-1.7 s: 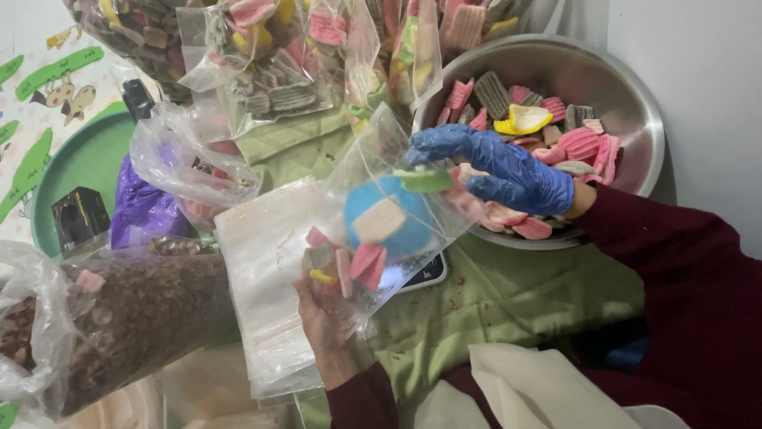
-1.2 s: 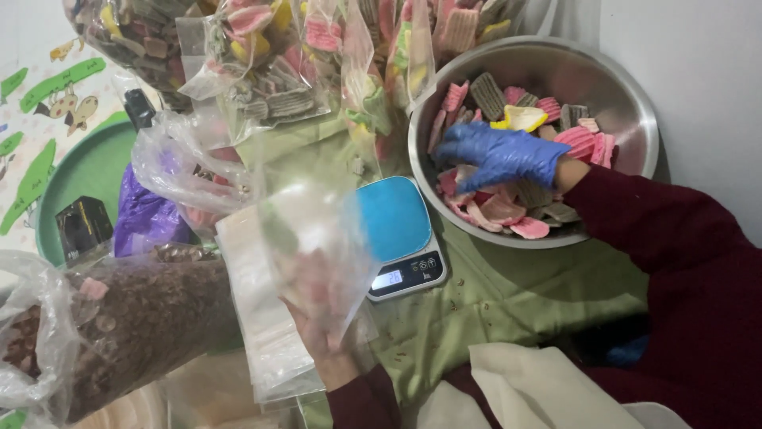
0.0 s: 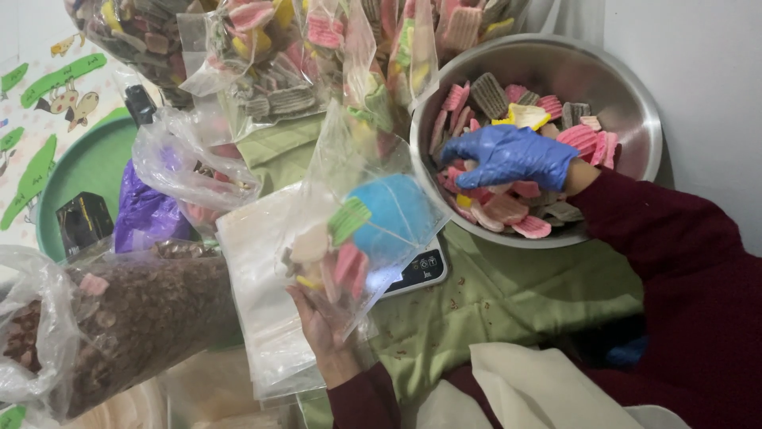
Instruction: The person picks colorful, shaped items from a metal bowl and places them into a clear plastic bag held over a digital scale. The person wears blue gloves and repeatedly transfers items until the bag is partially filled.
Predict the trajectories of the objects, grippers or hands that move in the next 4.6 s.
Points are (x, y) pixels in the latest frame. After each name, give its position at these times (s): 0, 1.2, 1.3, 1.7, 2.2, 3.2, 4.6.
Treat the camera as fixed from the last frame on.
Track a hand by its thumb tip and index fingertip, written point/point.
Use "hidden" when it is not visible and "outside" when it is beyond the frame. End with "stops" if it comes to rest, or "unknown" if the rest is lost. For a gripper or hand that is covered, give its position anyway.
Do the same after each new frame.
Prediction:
clear plastic bag: (357, 226) (380, 222) (380, 222) (380, 223) (382, 224) (384, 220) (398, 229)
green ridged cracker: (348, 219) (372, 213) (374, 213) (374, 212) (374, 216) hidden hidden
handful of pink and white crackers: hidden (470, 129) (469, 132) (469, 133) (455, 159) (394, 190) (388, 236)
left hand: (286, 283)/(310, 248) (297, 279)/(315, 248) (297, 278)/(316, 250) (296, 278)/(320, 237) (299, 275)/(316, 253) (300, 264)/(324, 232) (301, 271)/(325, 249)
right hand: (457, 186)/(438, 161) (473, 101)/(462, 96) (470, 108)/(453, 100) (463, 110)/(451, 100) (449, 156)/(432, 131) (441, 151)/(425, 136) (423, 220)/(390, 209)

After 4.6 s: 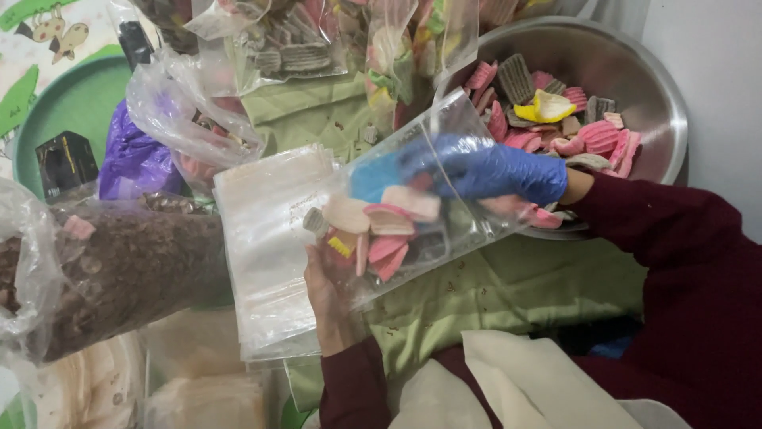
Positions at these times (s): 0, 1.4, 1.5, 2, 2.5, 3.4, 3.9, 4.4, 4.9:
handful of pink and white crackers: (401, 210) (394, 195) (393, 195) (394, 195) (393, 197) (382, 201) stops
left hand: (304, 237)/(329, 218) (309, 239)/(332, 223) (309, 238)/(331, 220) (306, 244)/(329, 228) (309, 244)/(332, 227) (321, 236)/(352, 200) (317, 239)/(343, 206) (315, 237)/(340, 207) (313, 238)/(337, 213)
right hand: (441, 197)/(406, 183) (420, 190)/(413, 180) (419, 178)/(409, 170) (426, 176)/(416, 169) (420, 179)/(413, 161) (445, 146)/(424, 140) (505, 187)/(474, 123) (468, 162)/(462, 133) (472, 169)/(465, 143)

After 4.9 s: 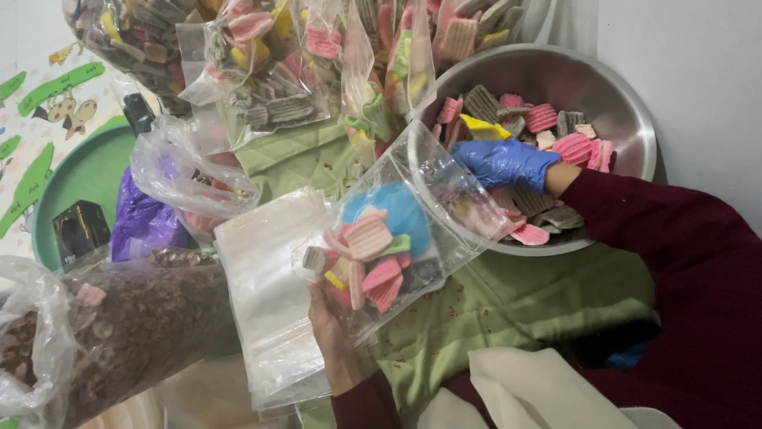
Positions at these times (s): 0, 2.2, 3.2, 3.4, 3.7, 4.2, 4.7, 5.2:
right hand: (456, 195)/(447, 172) (445, 169)/(439, 146) (443, 164)/(440, 145) stops

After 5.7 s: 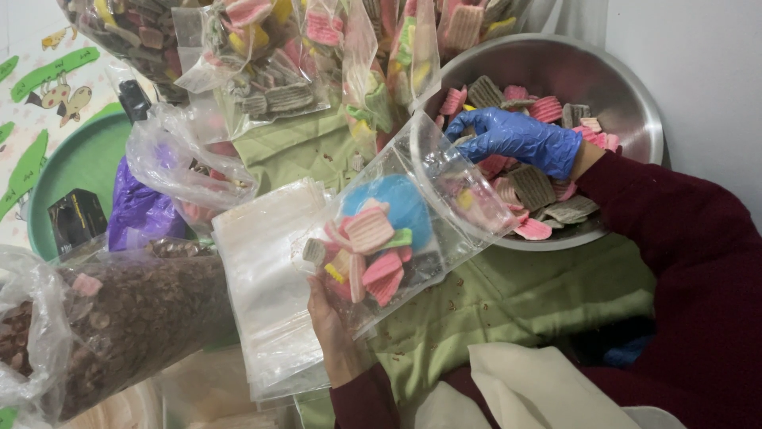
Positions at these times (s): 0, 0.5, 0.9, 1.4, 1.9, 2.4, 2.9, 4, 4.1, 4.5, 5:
pair of grey and pink crackers: hidden hidden hidden hidden (468, 145) (469, 143) (465, 133) (466, 124) (464, 129) (458, 148) (410, 208)
right hand: (445, 156)/(443, 138) (445, 161)/(442, 142) (446, 162)/(442, 140) (450, 156)/(443, 135) (478, 140)/(446, 126) (456, 116)/(454, 109) (457, 134)/(449, 110) (481, 138)/(454, 98) (482, 134)/(453, 100) (479, 154)/(449, 115) (479, 160)/(455, 137)

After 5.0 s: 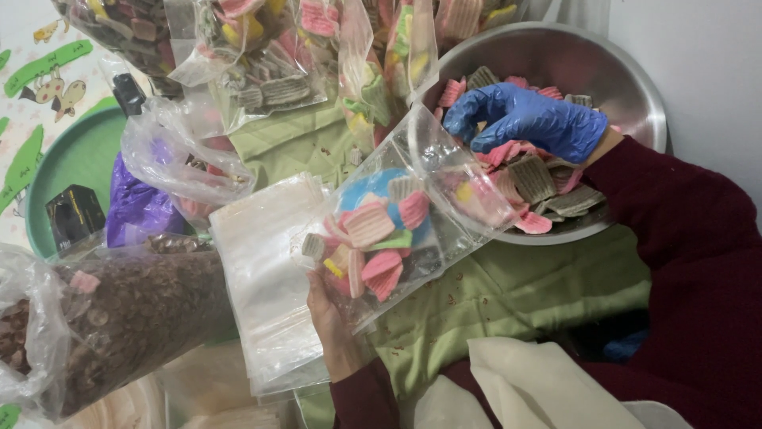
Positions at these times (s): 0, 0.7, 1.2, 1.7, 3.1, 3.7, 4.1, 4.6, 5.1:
yellow-edged white cracker: hidden hidden (482, 117) (481, 133) (484, 153) stops
right hand: (478, 151)/(454, 128) (465, 157)/(456, 134) (485, 148)/(460, 107) (484, 130)/(467, 125) (479, 147)/(479, 138) stops

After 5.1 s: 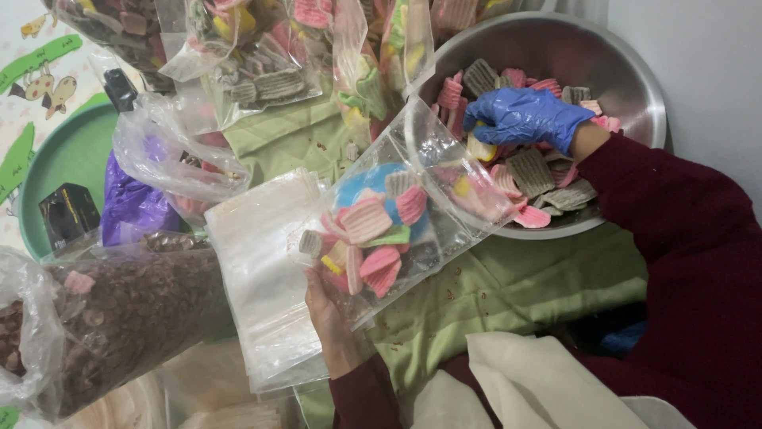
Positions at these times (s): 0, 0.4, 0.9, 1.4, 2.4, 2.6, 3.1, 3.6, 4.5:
green ridged cracker: (393, 235) (393, 235) (393, 235) (393, 235) (393, 236) (393, 236) (393, 236) (391, 235) (382, 255)
handful of pink and white crackers: (364, 218) (364, 219) (365, 219) (365, 218) (366, 219) (365, 219) (365, 219) (363, 217) (348, 221)
pair of grey and pink crackers: (406, 195) (406, 195) (406, 195) (406, 195) (406, 196) (406, 196) (406, 196) (399, 196) (382, 225)
yellow-edged white cracker: (481, 144) (481, 143) (477, 102) (476, 111) (467, 131) (465, 135) (447, 156) (425, 173) (409, 250)
right hand: (479, 135)/(474, 129) (478, 136)/(473, 129) (481, 87)/(461, 83) (478, 95)/(464, 89) (470, 124)/(455, 109) (470, 127)/(453, 113) (470, 142)/(450, 133) (453, 183)/(429, 168) (435, 237)/(405, 244)

